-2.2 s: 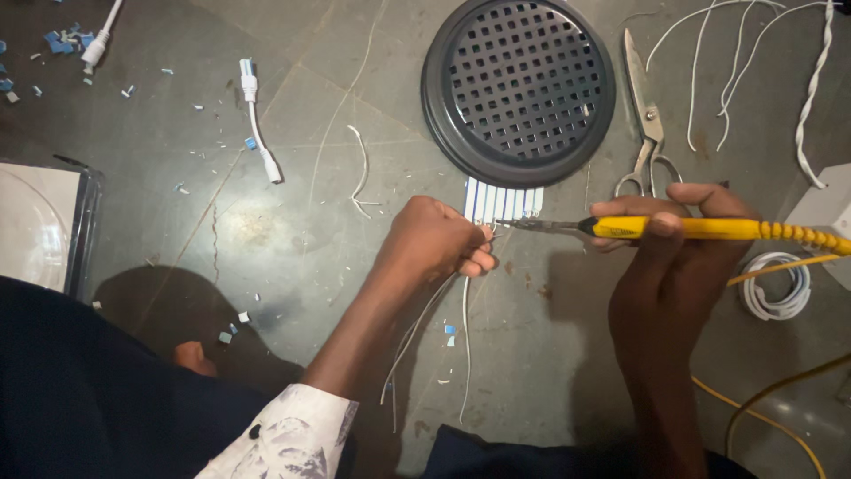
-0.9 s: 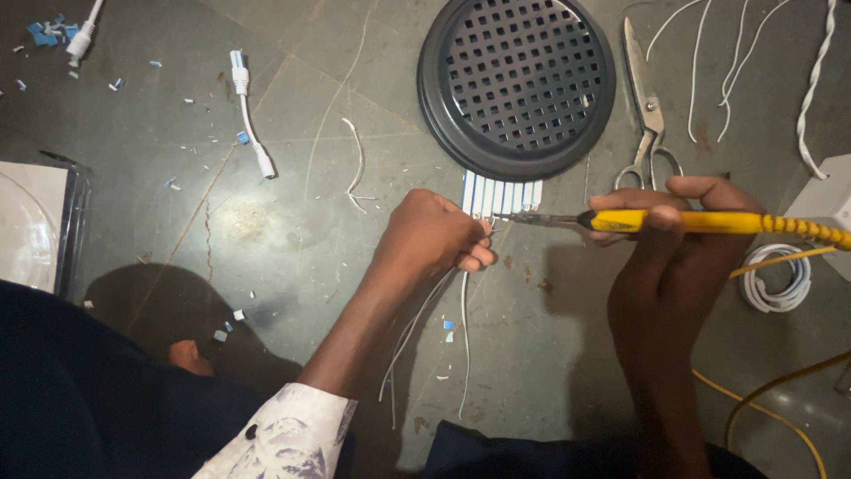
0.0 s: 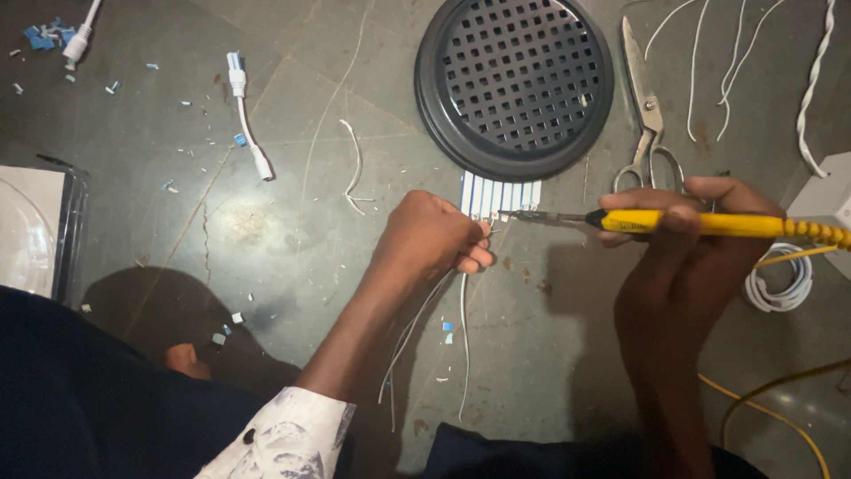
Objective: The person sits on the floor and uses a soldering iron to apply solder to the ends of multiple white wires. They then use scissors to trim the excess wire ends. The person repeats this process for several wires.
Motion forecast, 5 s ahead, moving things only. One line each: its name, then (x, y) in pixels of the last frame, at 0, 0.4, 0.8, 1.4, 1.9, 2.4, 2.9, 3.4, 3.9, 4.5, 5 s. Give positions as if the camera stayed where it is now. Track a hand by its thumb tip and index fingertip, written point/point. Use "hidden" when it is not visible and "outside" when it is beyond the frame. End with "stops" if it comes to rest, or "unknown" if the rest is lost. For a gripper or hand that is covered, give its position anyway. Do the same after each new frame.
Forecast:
yellow soldering iron: (691, 224) (700, 224) (731, 215) (782, 208) (784, 205) (785, 206) (782, 205) (781, 208) (776, 207) (777, 203) (826, 223)
short white wire: (465, 329) (470, 329) (499, 322) (534, 323) (551, 313) (569, 321) stops
short white wire: hidden hidden hidden (458, 357) (449, 330) (464, 313) (478, 313) (482, 310) (484, 313) (483, 358) (486, 365)
left hand: (480, 225)/(481, 239) (482, 227)/(481, 247) (495, 225)/(488, 218) (484, 229)/(475, 235) (482, 232)/(480, 222) (493, 231)/(498, 211) (497, 221)/(493, 221) (503, 218)/(498, 221) (506, 221)/(496, 220) (499, 229)/(487, 223) (499, 232)/(488, 230)
right hand: (682, 203)/(694, 200) (695, 204)/(709, 199) (738, 199)/(746, 193) (805, 195)/(806, 193) (810, 194)/(809, 189) (806, 197)/(802, 188) (802, 194)/(799, 187) (805, 197)/(802, 190) (798, 197)/(796, 190) (798, 202)/(799, 188) outside/(841, 212)

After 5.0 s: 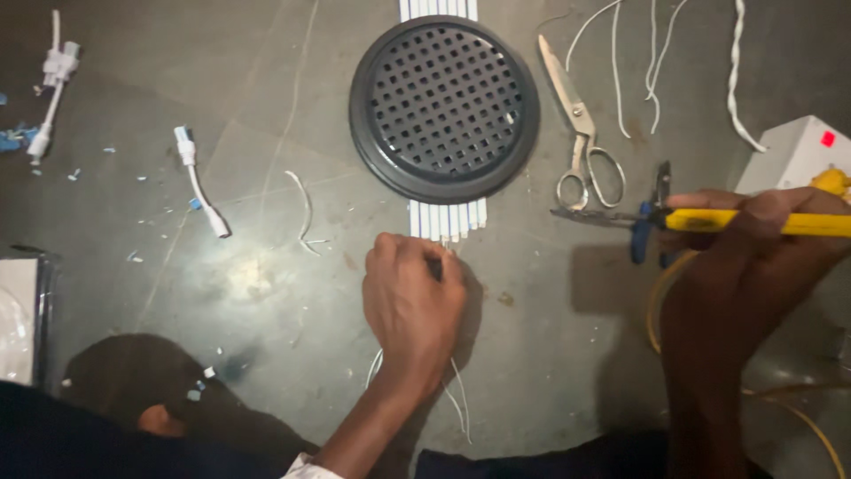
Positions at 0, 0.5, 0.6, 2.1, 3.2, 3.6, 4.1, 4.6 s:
yellow soldering iron: (745, 221) (709, 213) (707, 212) (616, 229) (565, 242) stops
short white wire: (447, 391) (451, 386) (451, 388) (437, 403) stops
right hand: (771, 206)/(761, 208) (721, 187)/(718, 205) (720, 185)/(718, 204) (626, 213)/(633, 219) (557, 226)/(577, 232) (564, 224)/(585, 233) (559, 224)/(578, 235) (557, 224)/(579, 232)

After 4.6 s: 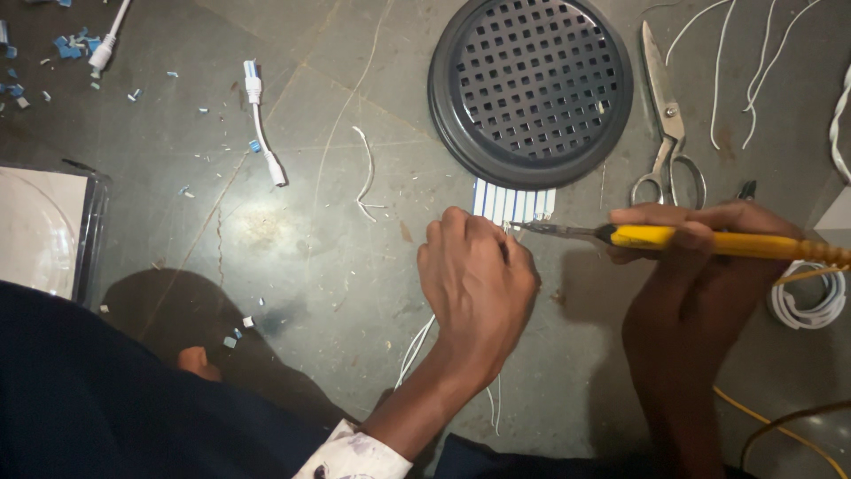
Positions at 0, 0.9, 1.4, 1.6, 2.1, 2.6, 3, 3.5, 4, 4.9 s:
yellow soldering iron: (690, 241) (774, 238) outside outside outside outside outside outside outside (828, 218)
short white wire: (489, 394) (492, 384) hidden hidden hidden hidden hidden hidden (490, 315) (490, 315)
short white wire: (717, 4) (717, 4) (717, 4) (717, 4) outside (641, 130) (550, 251) (543, 276) (446, 305) (444, 320)
left hand: (507, 240)/(500, 240) (509, 237)/(504, 241) (562, 252)/(535, 247) (592, 221)/(568, 227) (720, 3)/outside (654, 166)/(626, 156) (598, 212)/(587, 192) (601, 209)/(590, 200) (493, 223)/(490, 219) (507, 227)/(505, 235)
right hand: (693, 221)/(700, 234) (798, 240)/(794, 238) outside outside outside outside outside outside outside outside/(837, 202)

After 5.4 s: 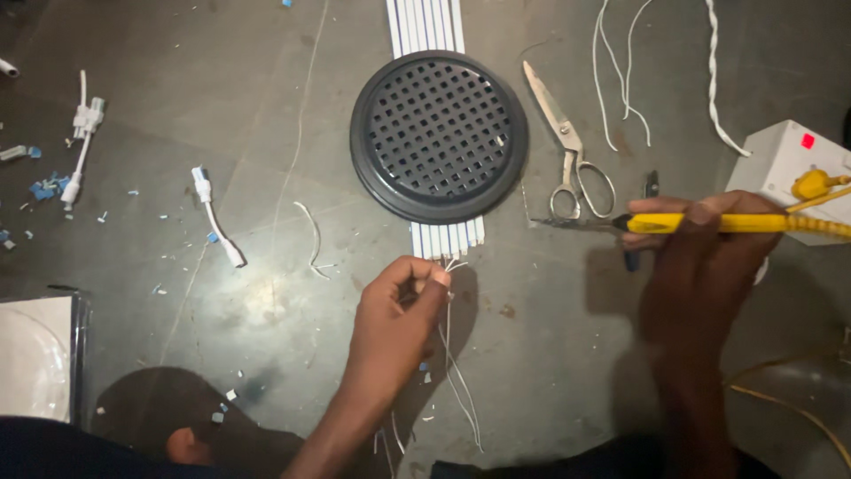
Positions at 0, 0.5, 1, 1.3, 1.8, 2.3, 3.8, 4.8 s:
yellow soldering iron: (689, 222) (687, 224) (659, 226) (626, 238) (602, 243) (578, 248) (559, 251) (583, 245)
short white wire: (402, 373) (414, 366) (432, 363) (435, 360) (434, 358) (424, 352) (417, 349) (427, 350)
right hand: (703, 202)/(706, 214) (701, 211)/(705, 215) (675, 221)/(670, 226) (641, 226)/(643, 230) (610, 234)/(611, 236) (575, 230)/(591, 235) (547, 237)/(567, 240) (581, 235)/(597, 244)

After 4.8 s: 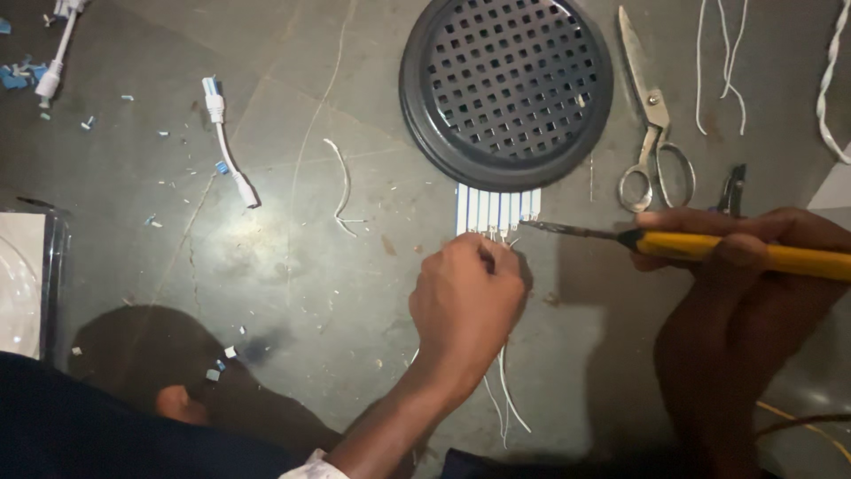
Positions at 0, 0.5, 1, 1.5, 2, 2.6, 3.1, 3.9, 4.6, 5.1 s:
yellow soldering iron: (729, 250) (738, 248) (740, 248) (746, 249) (748, 244) (761, 235) (756, 228) (743, 230) (794, 225) (834, 222)
short white wire: (504, 346) (503, 347) (497, 353) (498, 361) (503, 364) (518, 386) (534, 418) (530, 422) (538, 410) (549, 400)
right hand: (741, 239)/(740, 249) (751, 237)/(757, 245) (756, 236)/(757, 242) (757, 236)/(761, 242) (771, 232)/(754, 243) (775, 236)/(762, 236) (775, 228)/(770, 222) (764, 222)/(729, 216) (814, 221)/(774, 222) (844, 220)/(841, 217)

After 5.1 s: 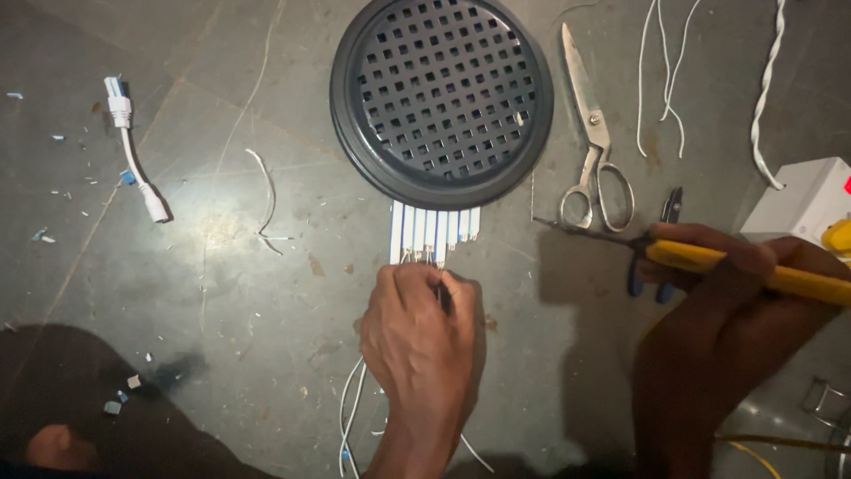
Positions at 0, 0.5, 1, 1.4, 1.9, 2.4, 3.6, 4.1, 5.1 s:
yellow soldering iron: (742, 269) (727, 269) (633, 292) (625, 295) (613, 293) (612, 292) (646, 293) (665, 296) outside
short white wire: (465, 440) (453, 442) (438, 448) (439, 437) (439, 439) (436, 440) (436, 434) (441, 421) (520, 280)
left hand: (445, 277)/(433, 285) (443, 276)/(431, 284) (435, 274)/(424, 287) (434, 274)/(422, 287) (435, 279)/(424, 289) (438, 277)/(425, 288) (432, 270)/(422, 285) (433, 264)/(421, 276) outside
right hand: (749, 269)/(749, 263) (749, 267)/(718, 260) (638, 288)/(648, 282) (628, 287)/(640, 285) (611, 269)/(615, 282) (615, 275)/(625, 277) (665, 284)/(650, 278) (695, 298)/(672, 287) outside

